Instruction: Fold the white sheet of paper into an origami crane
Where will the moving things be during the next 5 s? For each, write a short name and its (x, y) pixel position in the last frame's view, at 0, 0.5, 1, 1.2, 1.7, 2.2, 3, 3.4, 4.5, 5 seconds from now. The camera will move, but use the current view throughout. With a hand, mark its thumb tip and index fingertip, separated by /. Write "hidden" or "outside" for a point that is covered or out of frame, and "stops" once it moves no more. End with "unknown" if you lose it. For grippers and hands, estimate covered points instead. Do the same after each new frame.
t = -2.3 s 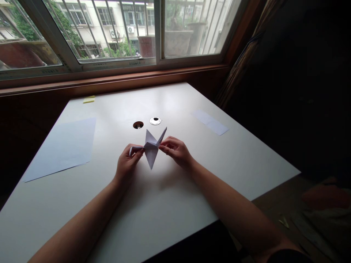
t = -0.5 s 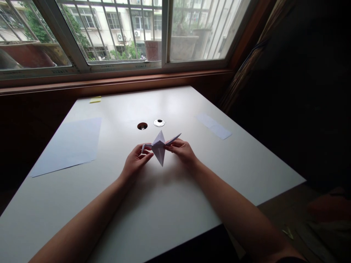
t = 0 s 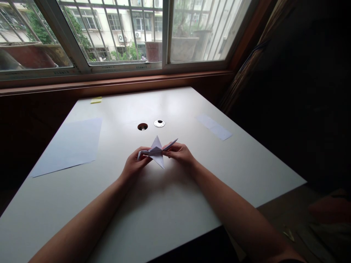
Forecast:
right hand: (163, 155)/(162, 150) (164, 153)/(163, 150) (165, 153)/(164, 150) (164, 153)/(163, 150) (162, 157)/(161, 145) (161, 165)/(158, 144) (164, 157)/(160, 148) (163, 154)/(162, 150) (164, 153)/(163, 149) (164, 152)/(164, 150)

